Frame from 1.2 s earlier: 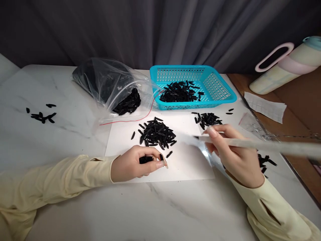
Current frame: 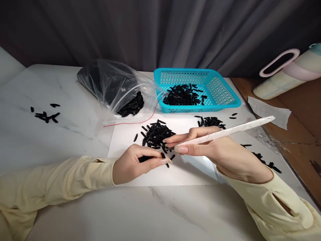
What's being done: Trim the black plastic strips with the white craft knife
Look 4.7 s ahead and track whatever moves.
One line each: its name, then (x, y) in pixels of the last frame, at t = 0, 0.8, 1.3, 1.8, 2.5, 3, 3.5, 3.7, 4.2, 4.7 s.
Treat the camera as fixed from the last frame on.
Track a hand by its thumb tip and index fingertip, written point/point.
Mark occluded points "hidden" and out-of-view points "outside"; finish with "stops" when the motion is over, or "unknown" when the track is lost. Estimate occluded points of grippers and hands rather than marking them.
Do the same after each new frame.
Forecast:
white craft knife: (220, 135) (225, 133) (227, 133) (229, 135) (234, 167) (241, 178) (237, 140) (245, 141) (242, 139) (221, 143)
left hand: (165, 160)/(169, 165) (164, 157)/(171, 163) (165, 158)/(168, 168) (166, 157)/(167, 168) (164, 155)/(163, 165) (165, 158)/(161, 166) (166, 162)/(163, 169) (168, 161)/(162, 168) (167, 159)/(156, 162) (182, 106)/(174, 109)
right hand: (176, 147)/(190, 152) (174, 147)/(193, 155) (173, 149)/(190, 155) (173, 148)/(188, 155) (171, 154)/(181, 167) (173, 154)/(174, 162) (173, 154)/(193, 162) (174, 153)/(193, 162) (174, 152)/(190, 162) (191, 137)/(185, 139)

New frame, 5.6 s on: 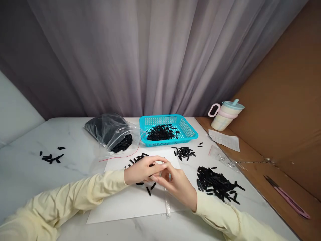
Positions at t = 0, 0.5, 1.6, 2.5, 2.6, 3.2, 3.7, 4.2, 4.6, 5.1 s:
white craft knife: (167, 196) (167, 187) (166, 183) stops
handful of black plastic strips: hidden (150, 181) (144, 175) (143, 175) (143, 175) (142, 174) (143, 171) stops
black plastic strip: hidden hidden (158, 181) (159, 177) (159, 176) (159, 174) stops
left hand: (169, 165)/(171, 166) (162, 168)/(167, 174) (157, 175)/(154, 182) (154, 173)/(157, 178) (154, 172)/(156, 177) (155, 172)/(158, 177) stops
right hand: (154, 175)/(158, 172) (155, 185)/(156, 187) (158, 183)/(161, 187) (158, 178)/(159, 174) (158, 178)/(157, 171) (160, 177)/(158, 173) stops

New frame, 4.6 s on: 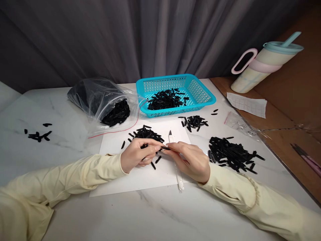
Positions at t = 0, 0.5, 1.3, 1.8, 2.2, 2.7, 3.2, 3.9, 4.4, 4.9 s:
left hand: (161, 146)/(164, 148) (162, 147)/(163, 149) (166, 147)/(165, 154) (161, 144)/(163, 153) (160, 143)/(163, 150) (161, 143)/(162, 148) (162, 146)/(162, 150) (159, 143)/(154, 151) (159, 144)/(155, 152) (158, 144)/(154, 153)
right hand: (167, 151)/(166, 148) (167, 150)/(165, 147) (168, 145)/(173, 145) (164, 148)/(169, 147) (167, 148)/(164, 144) (164, 151)/(162, 138) (165, 152)/(167, 149) (169, 149)/(162, 147) (169, 149)/(160, 148) (170, 151)/(163, 150)

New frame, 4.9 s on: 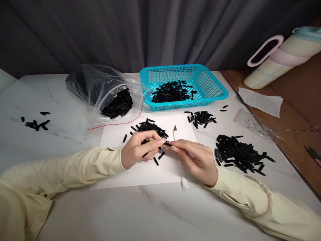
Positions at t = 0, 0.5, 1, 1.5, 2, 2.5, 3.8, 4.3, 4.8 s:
white craft knife: (180, 159) (180, 159) (180, 159) (180, 159) (180, 159) (180, 159) (180, 159) (183, 159) (210, 126)
handful of black plastic strips: (145, 141) (148, 143) (151, 149) (151, 154) (150, 154) (153, 144) (153, 140) (152, 142) (152, 143)
black plastic strip: (168, 144) (185, 146) hidden hidden hidden hidden hidden hidden hidden
left hand: (163, 139)/(158, 150) (166, 139)/(169, 146) (162, 129)/(170, 144) (166, 135)/(173, 140) (167, 137)/(172, 140) (166, 137)/(170, 135) (161, 140)/(168, 132) (161, 142)/(169, 135) (161, 144)/(169, 137)
right hand: (175, 148)/(168, 147) (202, 159)/(184, 151) (214, 158)/(203, 148) (158, 148)/(161, 152) (156, 150)/(162, 150) (166, 143)/(169, 143) (170, 142)/(170, 143) (182, 144)/(177, 129) (211, 127)/(215, 120)

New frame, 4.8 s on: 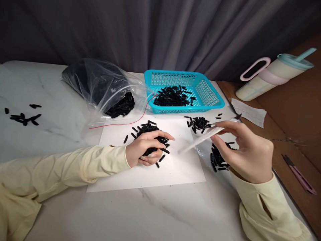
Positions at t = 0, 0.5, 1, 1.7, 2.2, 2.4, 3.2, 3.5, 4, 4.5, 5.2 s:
white craft knife: (211, 133) (222, 141) (219, 147) (208, 151) (207, 147) (207, 148) (205, 182) (207, 184) (209, 186) (206, 186) (239, 166)
black plastic strip: (165, 151) (166, 152) (167, 152) (166, 145) (166, 144) (166, 144) (172, 151) (172, 150) (174, 150) (173, 151) (172, 153)
left hand: (164, 147)/(172, 140) (167, 148)/(172, 141) (168, 147)/(173, 141) (164, 140)/(169, 134) (163, 140)/(169, 135) (165, 140)/(168, 133) (169, 149)/(174, 138) (168, 143)/(173, 139) (172, 145)/(168, 150) (172, 145)/(166, 149) (169, 147)/(164, 154)
right hand: (212, 134)/(215, 127) (185, 148)/(191, 152) (185, 153)/(188, 155) (179, 147)/(187, 155) (179, 145)/(179, 148) (179, 143)/(181, 147) (177, 156)/(170, 153) (180, 155)/(174, 152) (179, 155)/(176, 152) (177, 156)/(175, 154) (205, 138)/(179, 141)

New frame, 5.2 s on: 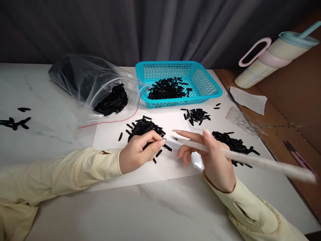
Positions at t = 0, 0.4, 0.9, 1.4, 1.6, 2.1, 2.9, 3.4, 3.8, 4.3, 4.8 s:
white craft knife: (236, 156) (228, 143) (229, 150) (230, 150) (231, 150) (234, 154) (236, 156) (237, 151) (225, 147) (211, 142) (210, 142)
left hand: (163, 141)/(159, 149) (164, 142)/(159, 149) (163, 143)/(159, 150) (163, 143)/(159, 150) (164, 143)/(160, 150) (163, 143)/(159, 150) (163, 142)/(159, 149) (163, 139)/(157, 147) (162, 139)/(157, 146) (162, 144)/(165, 144) (164, 142)/(160, 152)
right hand: (200, 129)/(174, 135) (182, 140)/(182, 143) (178, 149)/(179, 153) (178, 148)/(180, 153) (178, 148)/(179, 153) (178, 148)/(179, 154) (177, 149)/(179, 154) (181, 143)/(182, 151) (178, 147)/(180, 152) (182, 143)/(184, 149) (181, 145)/(186, 149)

